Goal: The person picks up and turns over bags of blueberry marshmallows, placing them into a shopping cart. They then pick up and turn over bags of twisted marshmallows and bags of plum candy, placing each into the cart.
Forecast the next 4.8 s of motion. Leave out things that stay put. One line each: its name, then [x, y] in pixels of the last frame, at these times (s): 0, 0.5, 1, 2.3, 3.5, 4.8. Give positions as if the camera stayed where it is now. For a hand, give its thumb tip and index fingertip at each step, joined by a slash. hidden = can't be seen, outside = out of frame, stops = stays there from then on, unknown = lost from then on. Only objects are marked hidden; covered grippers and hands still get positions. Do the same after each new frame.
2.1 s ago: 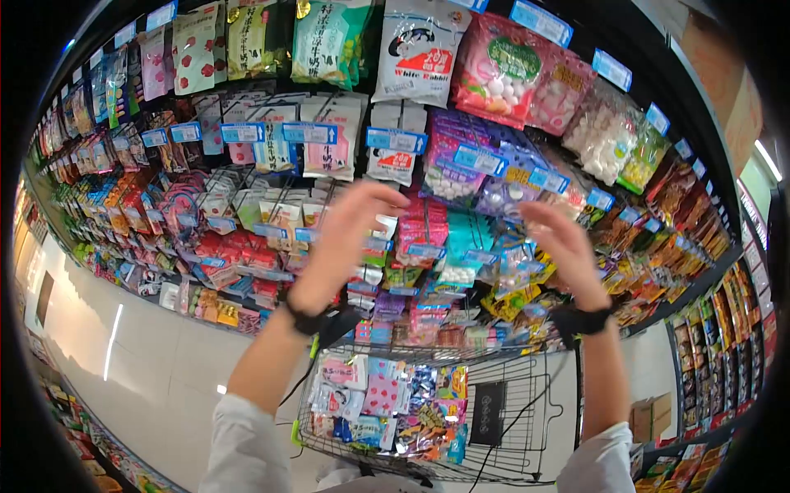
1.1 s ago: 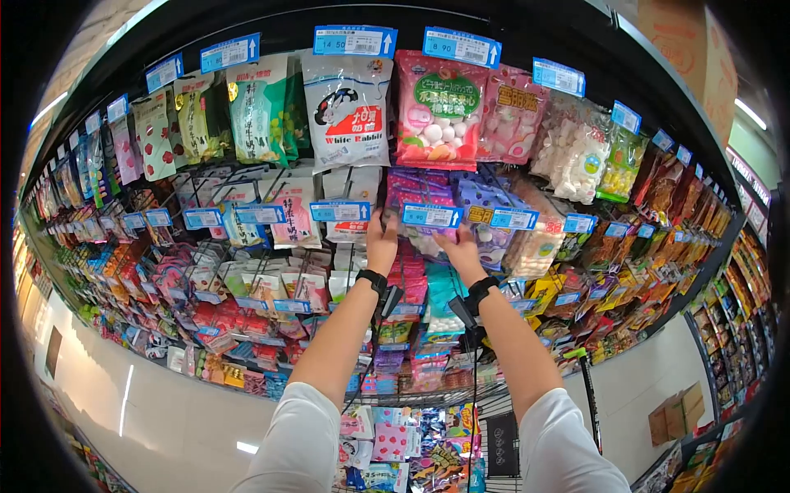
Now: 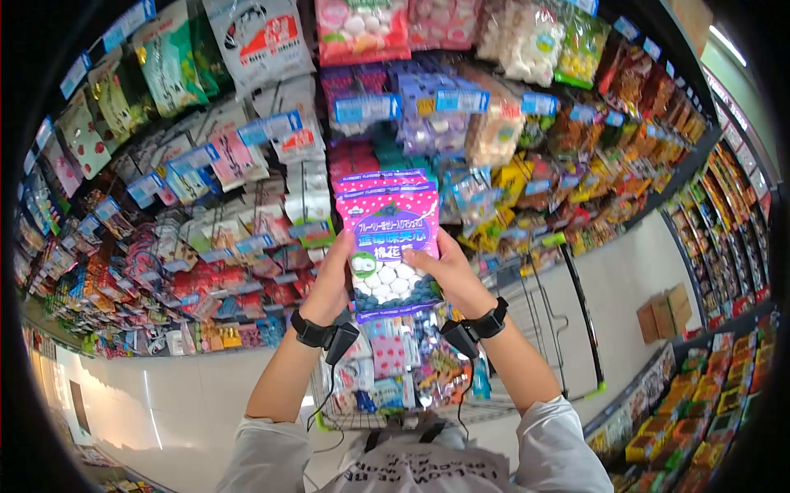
pink and purple blueberry marshmallow bag: [390, 251] [414, 357] [545, 403] [585, 477] [521, 428] [513, 429]
pink and purple blueberry marshmallow bag: [386, 240] [514, 334] [599, 367] [630, 399] [575, 396] [541, 413]
left hand: [355, 237]/[366, 228] [395, 369]/[391, 346] [527, 421]/[516, 399] [579, 456]/[607, 435] [515, 434]/[515, 415] [513, 422]/[509, 409]
right hand: [408, 253]/[407, 230] [531, 342]/[527, 326] [612, 371]/[608, 358] [631, 388]/[606, 402] [585, 397]/[582, 380] [549, 420]/[532, 411]

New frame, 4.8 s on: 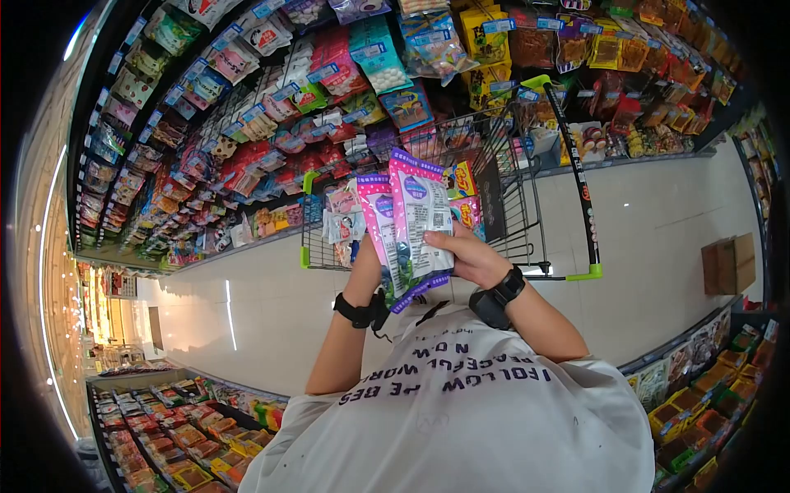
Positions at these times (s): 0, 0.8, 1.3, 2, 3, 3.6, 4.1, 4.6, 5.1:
shopping cart with green corners: [457, 203] [457, 203] [457, 203] [457, 203] [457, 203] [457, 203] [431, 202] [444, 203] [466, 203]
pink and purple blueberry marshmallow bag: [381, 234] [326, 200] [309, 203] [289, 229] [343, 249] [334, 246] [388, 231] stops
pink and purple blueberry marshmallow bag: [421, 224] [440, 196] [386, 192] [287, 220] [339, 249] hidden hidden hidden hidden
left hand: [383, 225]/[398, 220] [318, 233]/[316, 215] [286, 226]/[296, 218] [272, 220]/[301, 232] [330, 250]/[319, 245] [331, 231]/[332, 226] [312, 270]/[300, 262] [314, 266]/[317, 266] [335, 271]/[334, 276]
right hand: [426, 236]/[415, 222] [448, 207]/[450, 189] [395, 199]/[398, 186] [287, 218]/[297, 166] [349, 251]/[358, 246] [406, 267]/[412, 265] [408, 268]/[421, 269] [466, 281]/[466, 276] [514, 267]/[513, 263]

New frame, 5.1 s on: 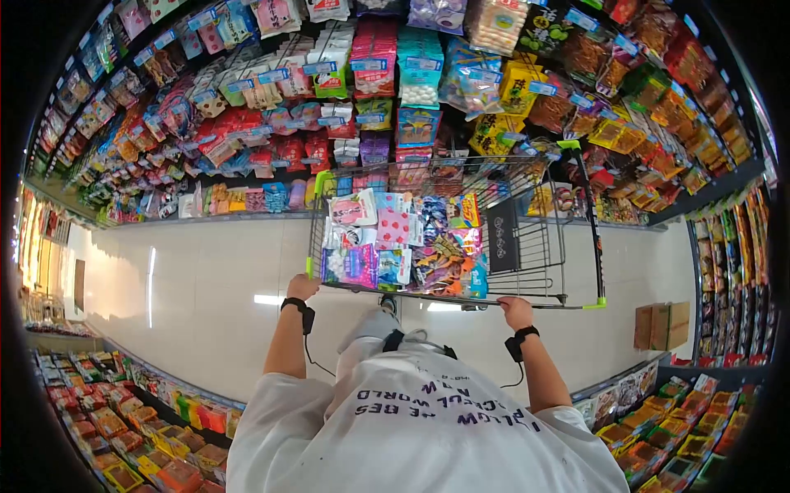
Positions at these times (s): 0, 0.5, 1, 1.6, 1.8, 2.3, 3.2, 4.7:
shopping cart with green corners: [451, 234] [488, 234] stops
lavender blueberry marshmallow bag: [437, 12] [437, 12] outside [439, 8] [441, 20] [498, 141] [548, 201] [483, 186]
lavender blueberry marshmallow bag: hidden hidden hidden hidden [438, 8] [508, 128] [606, 239] [498, 195]
left hand: [318, 277]/[314, 282] [342, 100]/[341, 99] [422, 3]/outside [425, 3]/[424, 0] [425, 12]/[423, 7] [493, 134]/[482, 127] [563, 223]/[545, 206] [482, 171]/[472, 157]
right hand: [501, 304]/[499, 300] [510, 150]/[505, 152] [444, 13]/[459, 4] [439, 14]/[442, 15] [448, 22]/[451, 21] [541, 144]/[530, 139] [627, 249]/[615, 240] [527, 178]/[490, 176]

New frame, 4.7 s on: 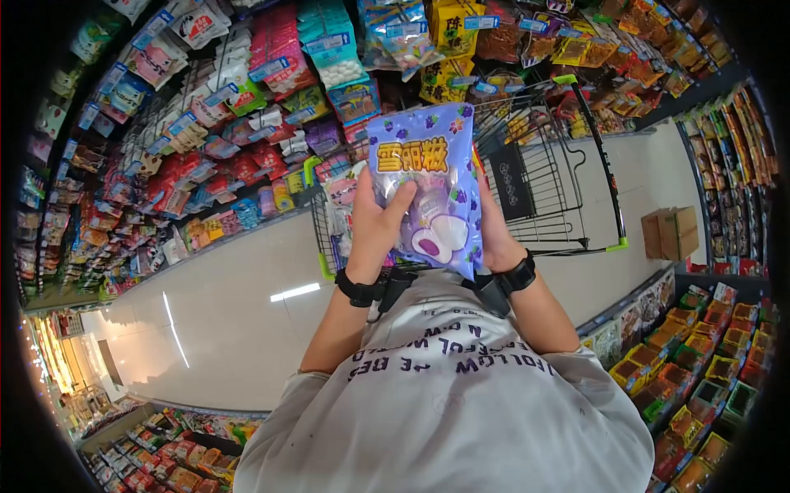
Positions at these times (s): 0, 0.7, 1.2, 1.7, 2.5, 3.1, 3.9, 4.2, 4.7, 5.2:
lavender blueberry marshmallow bag: [425, 187] [372, 155] [346, 173] [368, 163] [354, 186] [355, 172] [362, 191] [369, 200] [354, 193] [350, 169]
lavender blueberry marshmallow bag: [444, 197] [470, 167] [459, 162] [333, 156] [445, 170] [474, 172] [475, 176] [475, 223] [469, 232] [485, 172]
left hand: [412, 183]/[398, 161] [355, 172]/[341, 147] [316, 171]/[324, 157] [340, 193]/[360, 172] [350, 170]/[402, 164] [341, 176]/[377, 166] [355, 222]/[348, 191] [330, 221]/[353, 205] [318, 212]/[332, 197] [340, 199]/[340, 180]
right hand: [475, 169]/[431, 174] [481, 177]/[466, 160] [471, 171]/[460, 154] [405, 170]/[398, 140] [461, 171]/[427, 163] [497, 178]/[468, 164] [487, 196]/[473, 173] [481, 233]/[473, 209] [478, 228]/[470, 209] [501, 184]/[488, 169]

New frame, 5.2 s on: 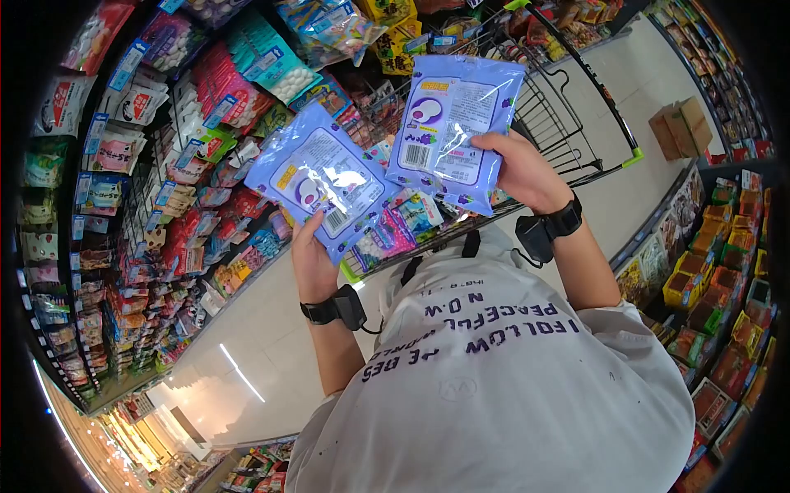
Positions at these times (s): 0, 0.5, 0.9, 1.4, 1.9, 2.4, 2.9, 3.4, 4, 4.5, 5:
lavender blueberry marshmallow bag: [320, 179] [328, 170] [316, 168] [312, 180] [377, 176] [345, 175] [272, 178] [478, 190] [498, 135] [440, 117] [442, 122]
lavender blueberry marshmallow bag: [454, 131] [484, 101] [517, 103] [535, 105] [527, 110] [361, 159] [286, 159] [483, 196] [504, 136] [443, 118] hidden
left hand: [320, 212]/[315, 192] [321, 209]/[333, 190] [324, 195]/[343, 169] [346, 196]/[367, 184] [343, 202]/[345, 180] [326, 210]/[328, 181] [289, 219]/[253, 209] [474, 200]/[485, 182] [487, 148]/[476, 123] [433, 124]/[419, 136] [428, 126]/[415, 142]
right hand: [475, 137]/[458, 126] [508, 126]/[478, 115] [528, 118]/[493, 107] [500, 124]/[487, 126] [512, 124]/[491, 121] [374, 138]/[367, 112] [421, 136]/[392, 161] [517, 180]/[493, 199] [521, 139]/[515, 131] [460, 110]/[461, 104] [455, 120]/[448, 104]

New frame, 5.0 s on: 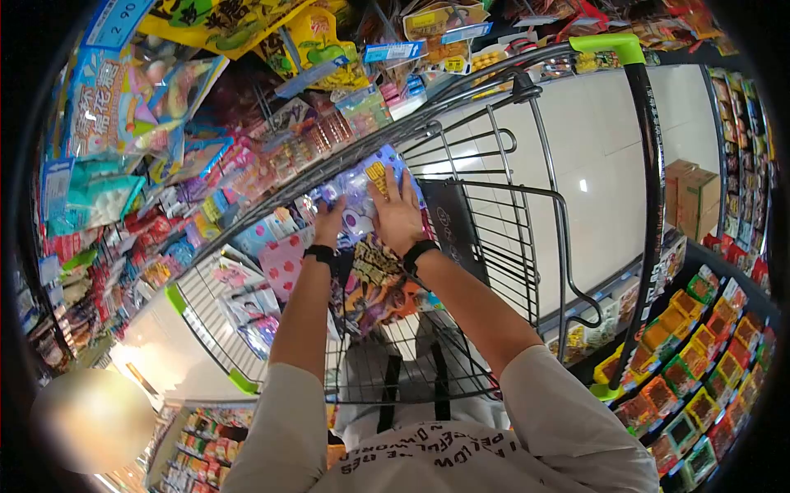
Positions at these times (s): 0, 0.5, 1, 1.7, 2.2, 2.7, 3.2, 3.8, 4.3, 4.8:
shopping cart with green corners: [420, 246] [420, 246] [371, 254] [383, 248] stops
lavender blueberry marshmallow bag: [364, 195] [360, 214] [360, 214] [360, 214] [360, 214] [360, 214] [360, 214] [360, 214] [360, 214] hidden
clear bag of twisted marshmallows: hidden hidden hidden hidden hidden hidden [252, 486] outside outside outside
left hand: [341, 195]/[325, 202] [305, 235]/[304, 220] [235, 367]/[222, 355] unknown
right hand: [378, 214]/[373, 181] [394, 250]/[397, 232] [425, 380]/[429, 361] unknown

